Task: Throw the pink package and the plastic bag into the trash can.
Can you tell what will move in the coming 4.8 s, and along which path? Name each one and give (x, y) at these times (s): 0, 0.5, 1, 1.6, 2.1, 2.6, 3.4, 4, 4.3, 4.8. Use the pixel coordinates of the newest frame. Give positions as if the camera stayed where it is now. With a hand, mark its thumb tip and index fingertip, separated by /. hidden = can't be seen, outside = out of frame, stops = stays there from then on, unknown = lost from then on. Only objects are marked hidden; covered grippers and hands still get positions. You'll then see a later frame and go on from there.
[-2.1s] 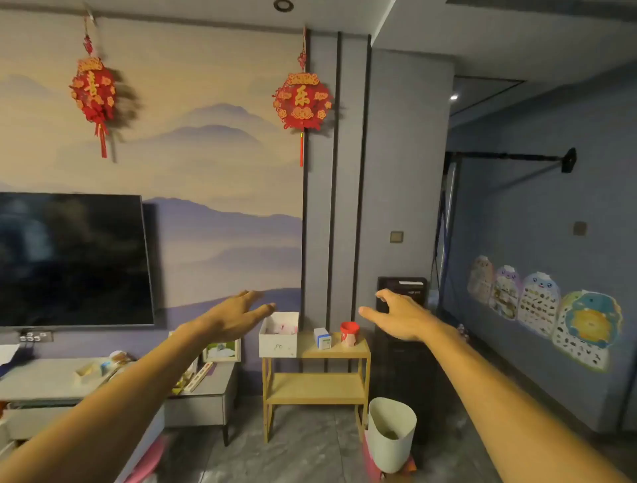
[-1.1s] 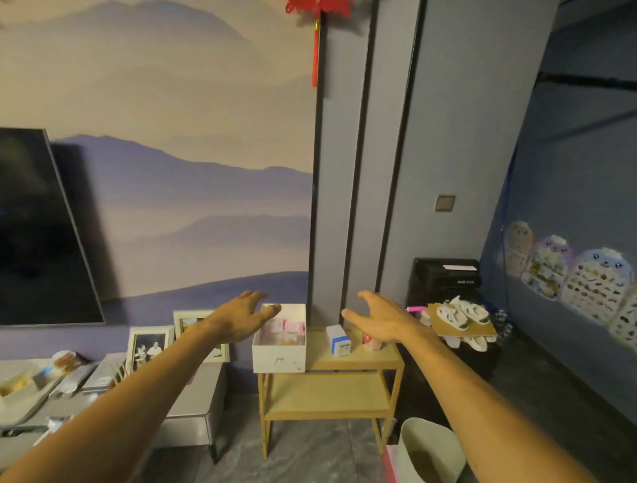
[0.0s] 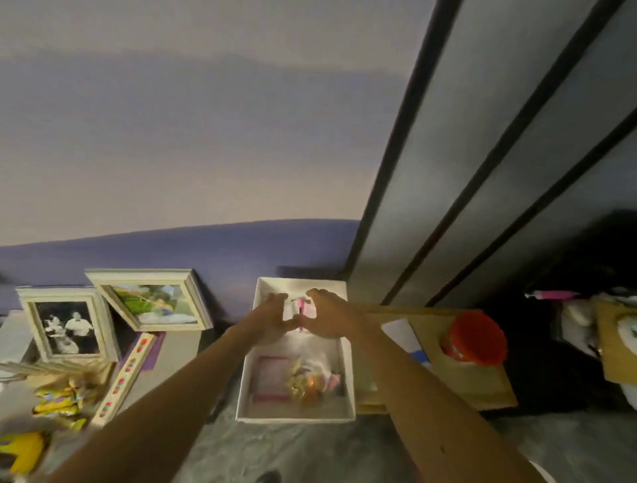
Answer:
pink package: (291, 309) (293, 317) (296, 269) (584, 267) outside outside hidden hidden hidden hidden
pink package: (308, 308) (308, 318) (336, 274) outside outside outside hidden hidden hidden hidden
left hand: (302, 320)/(286, 301) (292, 326)/(289, 299) (309, 289)/(296, 259) (603, 302)/(574, 266) outside outside/(524, 473) outside/(623, 462) outside unknown
right hand: (294, 315)/(312, 289) (316, 323)/(317, 301) (323, 290)/(338, 270) outside outside outside outside unknown

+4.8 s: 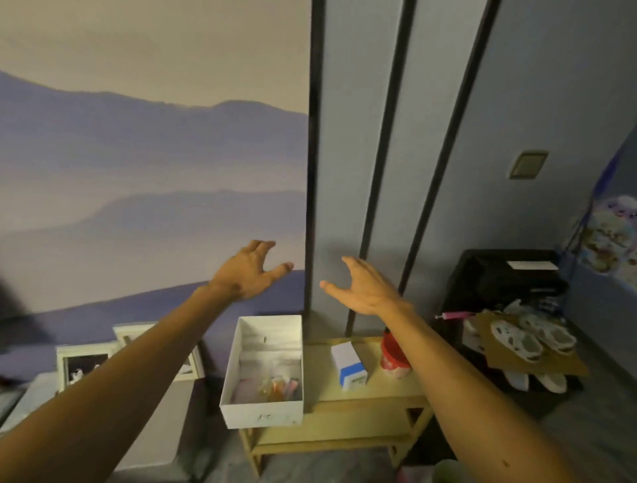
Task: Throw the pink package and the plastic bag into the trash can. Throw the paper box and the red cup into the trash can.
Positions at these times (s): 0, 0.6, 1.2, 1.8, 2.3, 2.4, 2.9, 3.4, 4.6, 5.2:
pink package: (248, 390) (248, 390) (246, 403) (250, 332) (308, 257) (329, 257) (553, 382) (498, 477) hidden hidden
clear plastic bag with colorful contents: (279, 386) (279, 386) (269, 386) (284, 339) (349, 270) (371, 275) (607, 444) outside hidden hidden
left hand: (291, 262)/(273, 242) (255, 391)/(252, 366) (255, 412)/(257, 385) (259, 346)/(253, 321) (311, 274)/(311, 247) (336, 272)/(336, 246) (561, 406)/(554, 366) outside/(496, 470) (602, 386)/(583, 347) (515, 275)/(484, 240)
right hand: (319, 282)/(346, 254) (262, 375)/(277, 357) (277, 396)/(276, 371) (281, 332)/(288, 328) (350, 260)/(360, 254) (374, 265)/(384, 258) (608, 429)/(620, 426) outside outside (610, 308)/(634, 292)

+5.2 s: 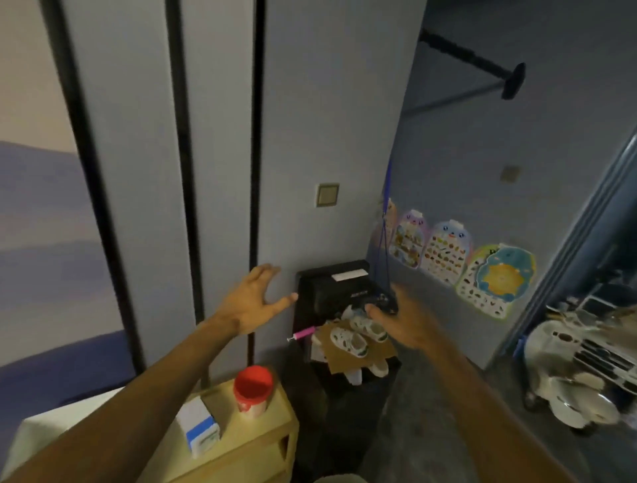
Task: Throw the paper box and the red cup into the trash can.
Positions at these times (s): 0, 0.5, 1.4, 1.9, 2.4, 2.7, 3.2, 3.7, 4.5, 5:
white and blue paper box: (198, 425) (198, 425) (196, 418) (196, 352) (291, 313) (355, 367) (347, 481) outside hidden hidden
red cup: (254, 390) (254, 390) (249, 384) (258, 334) (343, 325) (401, 391) outside outside hidden hidden
left hand: (296, 294)/(279, 266) (193, 329)/(172, 314) (227, 422)/(183, 416) (217, 365)/(183, 342) (298, 339)/(279, 299) (363, 399)/(341, 348) outside/(341, 466) outside/(336, 478) (377, 327)/(366, 296) (326, 229)/(314, 197)
right hand: (365, 305)/(385, 287) (242, 335)/(266, 307) (238, 407)/(253, 363) (244, 352)/(265, 313) (323, 335)/(363, 296) (379, 400)/(425, 365) outside outside (426, 341)/(466, 326) (378, 233)/(397, 222)

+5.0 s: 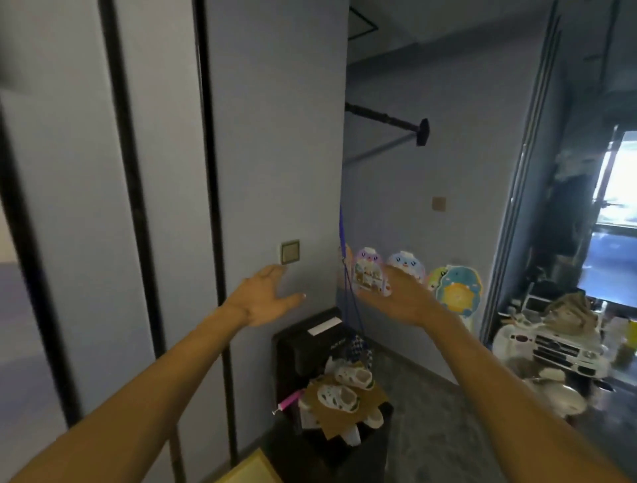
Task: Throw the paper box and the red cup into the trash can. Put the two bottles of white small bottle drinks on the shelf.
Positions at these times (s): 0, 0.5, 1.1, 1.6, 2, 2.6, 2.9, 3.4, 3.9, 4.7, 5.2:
left hand: (304, 293)/(285, 263) (92, 394)/(31, 363) unknown
right hand: (354, 289)/(366, 272) (190, 351)/(215, 298) unknown

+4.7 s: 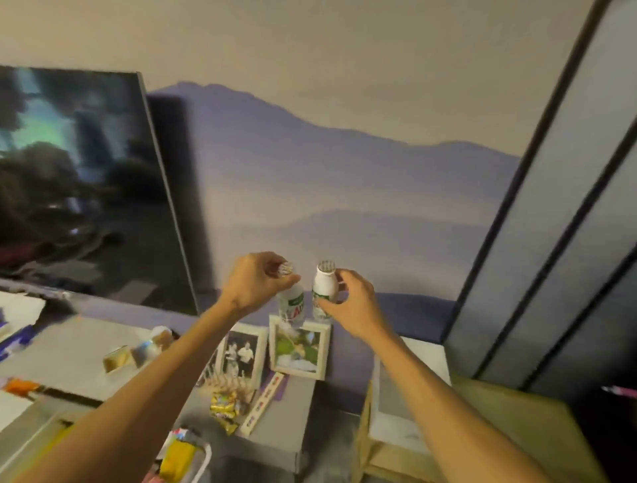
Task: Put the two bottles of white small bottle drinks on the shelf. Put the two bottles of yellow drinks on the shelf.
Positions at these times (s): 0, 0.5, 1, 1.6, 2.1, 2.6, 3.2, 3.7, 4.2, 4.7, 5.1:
small white drink bottle: (291, 296) (495, 333) (478, 353) (446, 367) (451, 366) stops
small white drink bottle: (324, 290) (527, 335) (507, 358) (462, 372) stops
left hand: (298, 279)/(287, 268) (501, 316)/(492, 307) (485, 348)/(478, 339) (453, 364)/(445, 355) (460, 360)/(449, 350) (499, 283)/(473, 262) (529, 259)/(480, 227) (322, 320)/(262, 283) outside outside outside
right hand: (318, 300)/(329, 275) (515, 342)/(525, 323) (497, 367)/(506, 355) (456, 382)/(461, 369) (464, 378)/(471, 361) (524, 293)/(543, 274) (585, 269)/(592, 237) (372, 311)/(371, 256) (95, 429)/(105, 367) outside outside

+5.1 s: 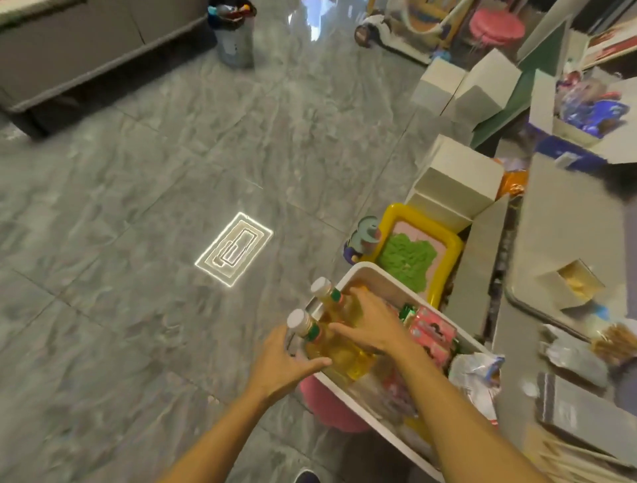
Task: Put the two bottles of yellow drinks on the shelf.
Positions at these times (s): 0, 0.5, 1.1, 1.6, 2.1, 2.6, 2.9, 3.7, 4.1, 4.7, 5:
yellow drink bottle: (328, 346) (335, 340) (402, 248) hidden hidden hidden hidden hidden hidden hidden hidden
yellow drink bottle: (340, 306) (350, 306) (523, 236) hidden hidden hidden hidden hidden hidden hidden hidden
left hand: (332, 358)/(305, 316) (350, 347)/(322, 306) (416, 283)/(407, 204) unknown
right hand: (327, 322)/(344, 294) (343, 318)/(354, 293) (487, 239)/(529, 216) unknown

